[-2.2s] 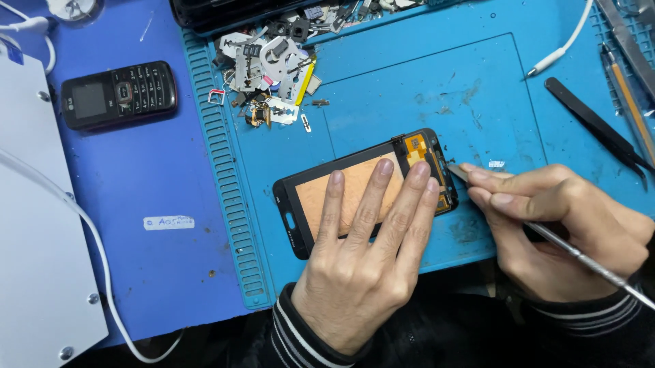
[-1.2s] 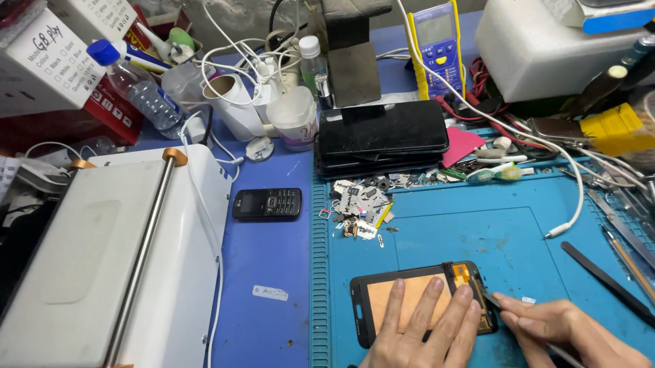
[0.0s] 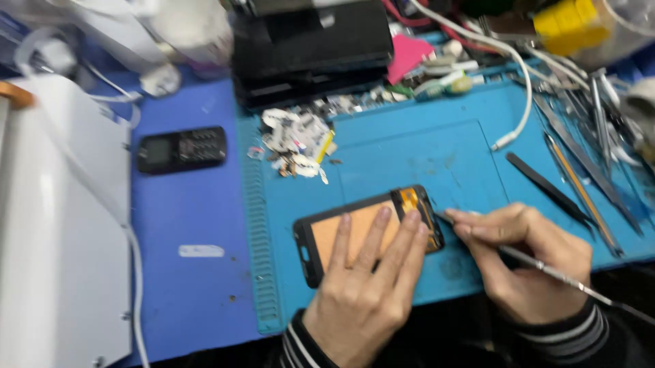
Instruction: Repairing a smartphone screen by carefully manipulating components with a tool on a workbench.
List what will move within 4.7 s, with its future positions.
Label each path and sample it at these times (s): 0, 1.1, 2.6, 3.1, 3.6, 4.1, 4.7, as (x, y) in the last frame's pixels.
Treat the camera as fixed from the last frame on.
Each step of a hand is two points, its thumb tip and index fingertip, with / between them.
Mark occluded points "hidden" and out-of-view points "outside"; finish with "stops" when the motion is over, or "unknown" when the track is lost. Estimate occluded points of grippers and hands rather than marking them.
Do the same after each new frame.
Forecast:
metal pry tool: (542, 267) (516, 265) (514, 267) (516, 265) (514, 263) (512, 260) (510, 257)
right hand: (461, 234)/(483, 243) (449, 237)/(478, 244) (448, 238)/(477, 253) (446, 234)/(477, 249) (446, 234)/(476, 247) (447, 234)/(476, 241) (444, 229)/(474, 245)

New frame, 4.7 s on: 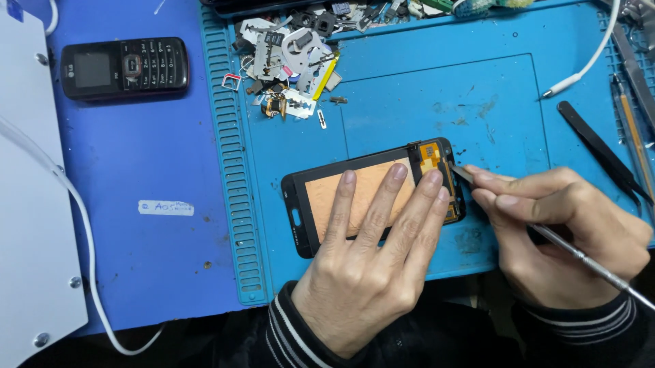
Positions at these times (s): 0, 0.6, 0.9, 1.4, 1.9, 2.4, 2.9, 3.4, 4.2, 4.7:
metal pry tool: (561, 242) (565, 253) (526, 203) (560, 213) (548, 222) (545, 206) (578, 221) (606, 233) (572, 232) (567, 232)
smartphone screen with copper backing: (374, 197) (380, 200) (382, 188) (381, 198) (381, 198) (383, 205) (386, 203) (380, 197) (375, 189) (378, 192)
left hand: (422, 238)/(442, 192) (431, 240)/(451, 198) (437, 204)/(449, 187) (430, 217)/(451, 200) (435, 204)/(454, 195) (445, 203)/(450, 198) (448, 214)/(465, 191) (432, 224)/(457, 183) (431, 214)/(443, 191) (434, 214)/(445, 194)
right hand: (475, 197)/(515, 223) (485, 201)/(512, 220) (496, 182)/(500, 184) (491, 188)/(515, 184) (487, 203)/(504, 205) (489, 203)/(493, 184) (501, 195)/(548, 175) (498, 179)/(541, 191) (481, 182)/(523, 201) (481, 183)/(518, 199)

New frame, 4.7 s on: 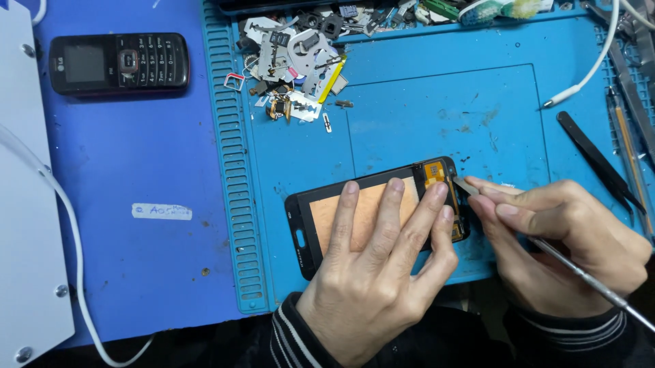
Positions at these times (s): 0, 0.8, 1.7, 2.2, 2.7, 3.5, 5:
metal pry tool: (561, 258) (533, 252) (536, 258) (554, 274) (578, 291) (565, 280) (557, 279)
smartphone screen with copper backing: (377, 217) (387, 228) (385, 236) (385, 237) (373, 235) stops
left hand: (432, 239)/(442, 219) (442, 234)/(453, 228) (437, 239)/(452, 240) (437, 239)/(450, 240) (428, 263)/(442, 229) (424, 262)/(435, 237) (426, 261)/(436, 238)
right hand: (477, 207)/(512, 224) (484, 216)/(512, 239) (473, 229)/(489, 244) (482, 228)/(505, 258) (471, 220)/(504, 244) (475, 226)/(513, 243) (467, 220)/(501, 240)

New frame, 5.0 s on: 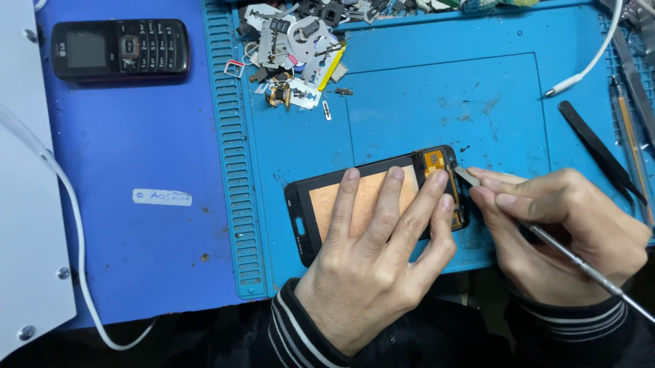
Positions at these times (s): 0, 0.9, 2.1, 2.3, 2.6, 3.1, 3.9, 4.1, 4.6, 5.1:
metal pry tool: (561, 248) (575, 245) (560, 246) (565, 248) (562, 248) (563, 250) (554, 246) stops
right hand: (474, 189)/(507, 210) (484, 205)/(530, 228) (475, 195)/(508, 214) (477, 194)/(506, 213) (475, 194)/(507, 215) (477, 197)/(508, 213) (467, 193)/(495, 207) (474, 195)/(504, 213) (469, 196)/(496, 209) (470, 197)/(501, 209)

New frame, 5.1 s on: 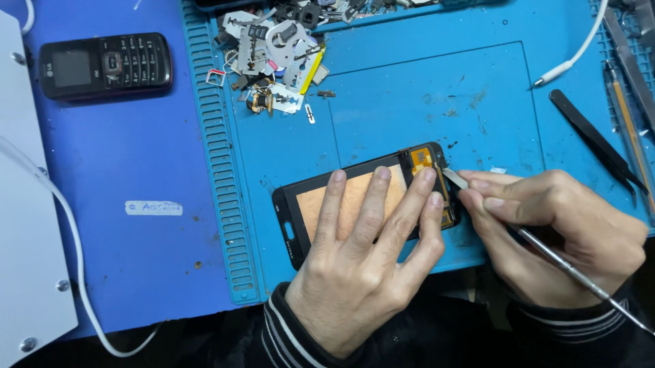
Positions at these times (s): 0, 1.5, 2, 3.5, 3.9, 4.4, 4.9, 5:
metal pry tool: (551, 254) (549, 249) (552, 250) (544, 247) stops
right hand: (463, 198)/(494, 210) (459, 192)/(492, 213) (462, 193)/(492, 213) (459, 182)/(492, 206) (456, 183)/(488, 206) (457, 181)/(487, 203) (453, 185)/(480, 203) (455, 189)/(484, 206)

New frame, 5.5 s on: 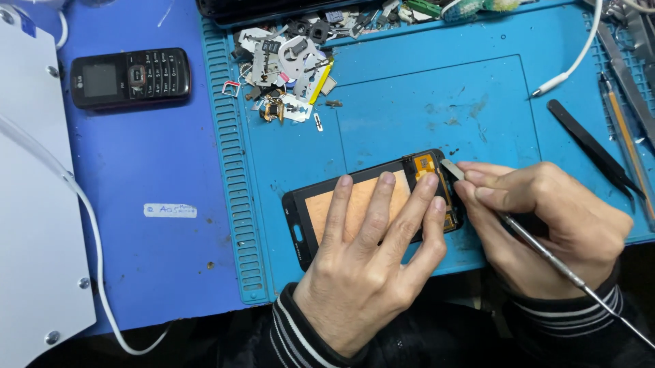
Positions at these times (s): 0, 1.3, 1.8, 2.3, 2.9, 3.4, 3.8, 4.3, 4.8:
metal pry tool: (542, 250) (549, 247) (552, 248) (553, 244) (550, 244) (553, 240) (548, 234) (551, 235) (541, 221)
left hand: (421, 235)/(435, 208) (420, 233)/(433, 210) (419, 234)/(432, 210) (419, 234)/(432, 210) (421, 234)/(434, 211) (419, 233)/(433, 210) (418, 231)/(432, 208) (421, 237)/(434, 212) (434, 210)/(446, 210)
right hand: (458, 192)/(487, 208) (464, 191)/(501, 218) (466, 190)/(501, 216) (466, 189)/(499, 214) (463, 187)/(500, 214) (466, 187)/(500, 210) (460, 182)/(496, 207) (467, 183)/(501, 213) (478, 183)/(494, 217)

